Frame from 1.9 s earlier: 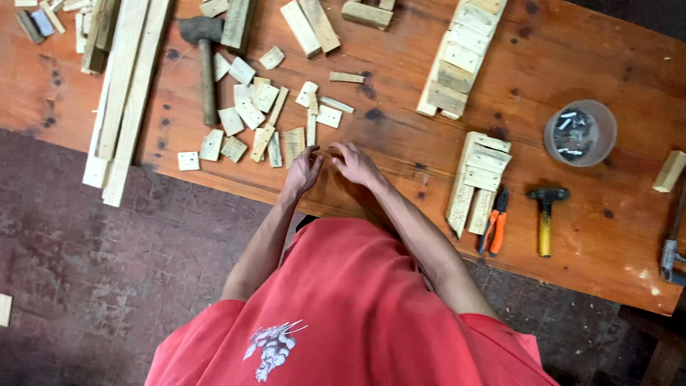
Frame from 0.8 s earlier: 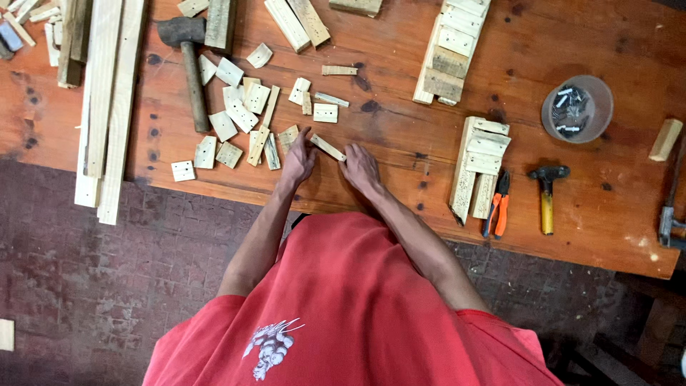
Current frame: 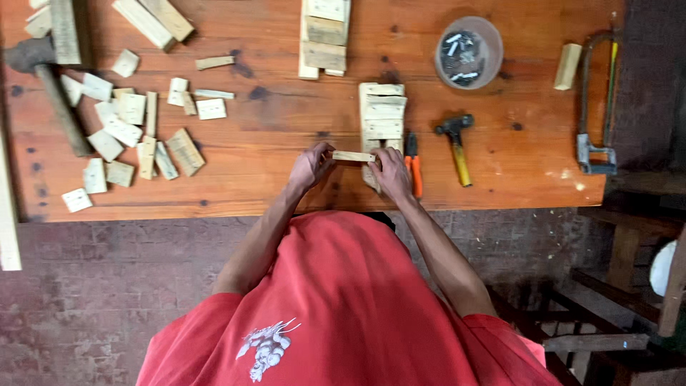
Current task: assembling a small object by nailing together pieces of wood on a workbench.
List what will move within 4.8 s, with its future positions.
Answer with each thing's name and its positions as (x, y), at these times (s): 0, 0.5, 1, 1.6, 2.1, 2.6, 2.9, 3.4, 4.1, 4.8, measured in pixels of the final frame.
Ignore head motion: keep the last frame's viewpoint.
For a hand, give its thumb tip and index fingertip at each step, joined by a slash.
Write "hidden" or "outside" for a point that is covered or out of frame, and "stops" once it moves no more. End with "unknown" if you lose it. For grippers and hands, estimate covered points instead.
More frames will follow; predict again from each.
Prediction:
narrow wooden strip: (354, 157) (398, 154) (394, 154) (395, 154) (414, 146) stops
small metal nail: hidden hidden hidden hidden hidden hidden hidden hidden (423, 131) (410, 153)
left hand: (333, 162)/(333, 150) (378, 160)/(377, 150) (370, 160)/(369, 150) (372, 162)/(370, 151) (403, 139)/(400, 136) (454, 102)/(450, 103) (454, 98)/(448, 100) (455, 95)/(452, 100) (417, 122)/(415, 125) (399, 155)/(404, 155)
right hand: (369, 164)/(370, 152) (409, 161)/(413, 148) (406, 159)/(410, 147) (405, 160)/(409, 148) (429, 143)/(434, 135) (471, 88)/(475, 79) (470, 83)/(467, 77) (461, 85)/(463, 83) (429, 132)/(428, 126) (415, 154)/(411, 150)

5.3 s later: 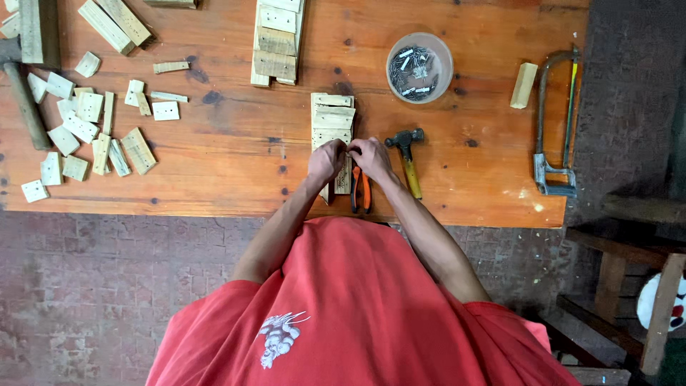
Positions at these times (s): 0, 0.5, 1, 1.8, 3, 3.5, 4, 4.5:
yellow-handled hammer: (407, 157) (407, 157) (409, 152) (364, 156) (364, 149) (367, 147) (357, 152) (355, 151)
right hand: (350, 151)/(348, 147) (348, 152)/(348, 147) (395, 153)/(420, 146) (363, 151)/(362, 161) (365, 146)/(363, 156) (364, 146)/(365, 154) (354, 151)/(358, 147) (356, 152)/(360, 155)

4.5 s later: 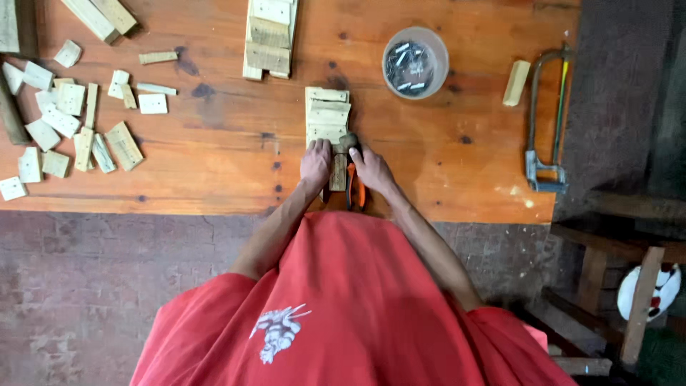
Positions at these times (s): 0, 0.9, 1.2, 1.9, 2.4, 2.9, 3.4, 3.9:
yellow-handled hammer: (353, 150) (351, 156) (370, 154) (366, 163) (398, 154) (404, 157) stops
left hand: (334, 157)/(329, 153) (330, 155)/(327, 153) (337, 152)/(330, 151) (341, 154)/(327, 148) (343, 151)/(327, 149) (367, 136)/(357, 139) (395, 114)/(390, 120) (389, 109)/(385, 116)
right hand: (354, 151)/(357, 154) (347, 157)/(349, 154) (369, 152)/(369, 161) (366, 164)/(369, 170) (389, 160)/(399, 150) (402, 144)/(407, 146) (443, 82)/(445, 79) (430, 84)/(431, 81)

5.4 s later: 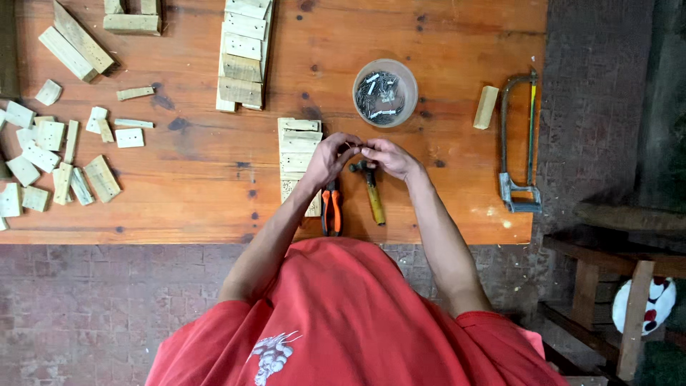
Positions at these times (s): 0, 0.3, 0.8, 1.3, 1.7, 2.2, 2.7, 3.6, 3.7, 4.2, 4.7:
yellow-handled hammer: (371, 184) (371, 184) (371, 184) (366, 178) (366, 178) (313, 174) (288, 179) (286, 179) (283, 178) (276, 178) (281, 179)
small metal nail: (360, 146) (333, 160) (279, 173) (283, 175) (281, 175) hidden hidden hidden hidden hidden hidden
left hand: (360, 148)/(360, 141) (333, 163)/(332, 158) (281, 174)/(280, 172) (283, 174)/(283, 172) (281, 175)/(281, 173) (283, 176)/(284, 175) (282, 177)/(282, 176) (285, 182)/(276, 174) stops
right hand: (359, 151)/(358, 151) (335, 161)/(334, 162) (338, 171)/(346, 167) (358, 181)/(375, 174) (358, 180)/(373, 175) (318, 173)/(317, 178) (291, 178)/(296, 182) (291, 177)/(295, 182) (286, 178)/(290, 182) (281, 176)/(285, 183) (289, 178)/(289, 177)

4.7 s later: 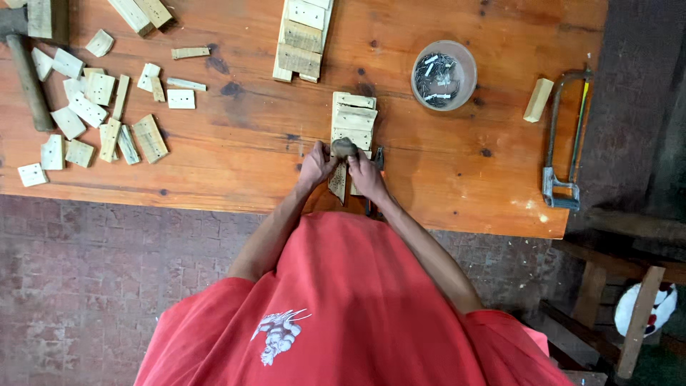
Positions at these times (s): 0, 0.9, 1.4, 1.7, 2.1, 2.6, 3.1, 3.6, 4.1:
narrow wooden strip: hidden hidden hidden hidden (340, 152) (345, 152) (349, 153) (354, 153) (359, 149)
yellow-handled hammer: (348, 154) (345, 153) (345, 162) (342, 156) (356, 148) (345, 154) (344, 158) (380, 161) (413, 159)
right hand: (352, 154)/(348, 154) (347, 155)/(347, 156) (347, 161)/(347, 160) (343, 163)/(345, 154) (359, 151)/(355, 156) (345, 155)/(346, 160) (346, 157)/(346, 157) (374, 163)/(378, 161) (406, 163)/(419, 156)

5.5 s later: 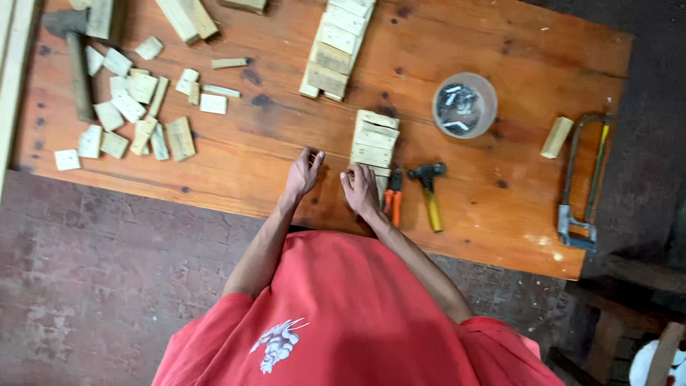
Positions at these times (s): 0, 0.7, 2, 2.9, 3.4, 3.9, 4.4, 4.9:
wide brown wooden slat: (180, 139) (180, 139) (180, 129) (180, 119) (198, 125) (209, 133) (293, 157) (371, 184)
pale slat with holes: (144, 135) (144, 135) (165, 118) (162, 112) (165, 116) (171, 119) stops
left hand: (322, 153)/(319, 155) (180, 140)/(184, 143) (148, 134)/(138, 125) (154, 138)/(142, 122) (147, 130)/(126, 113) (199, 144)/(183, 121) (275, 168)/(274, 142) (358, 194)/(358, 169)
right hand: (342, 174)/(348, 171) (196, 139)/(203, 131) (169, 122)/(173, 107) (176, 124)/(189, 103) (201, 120)/(213, 111) (220, 132)/(228, 131) (307, 168)/(316, 154) (375, 197)/(391, 177)

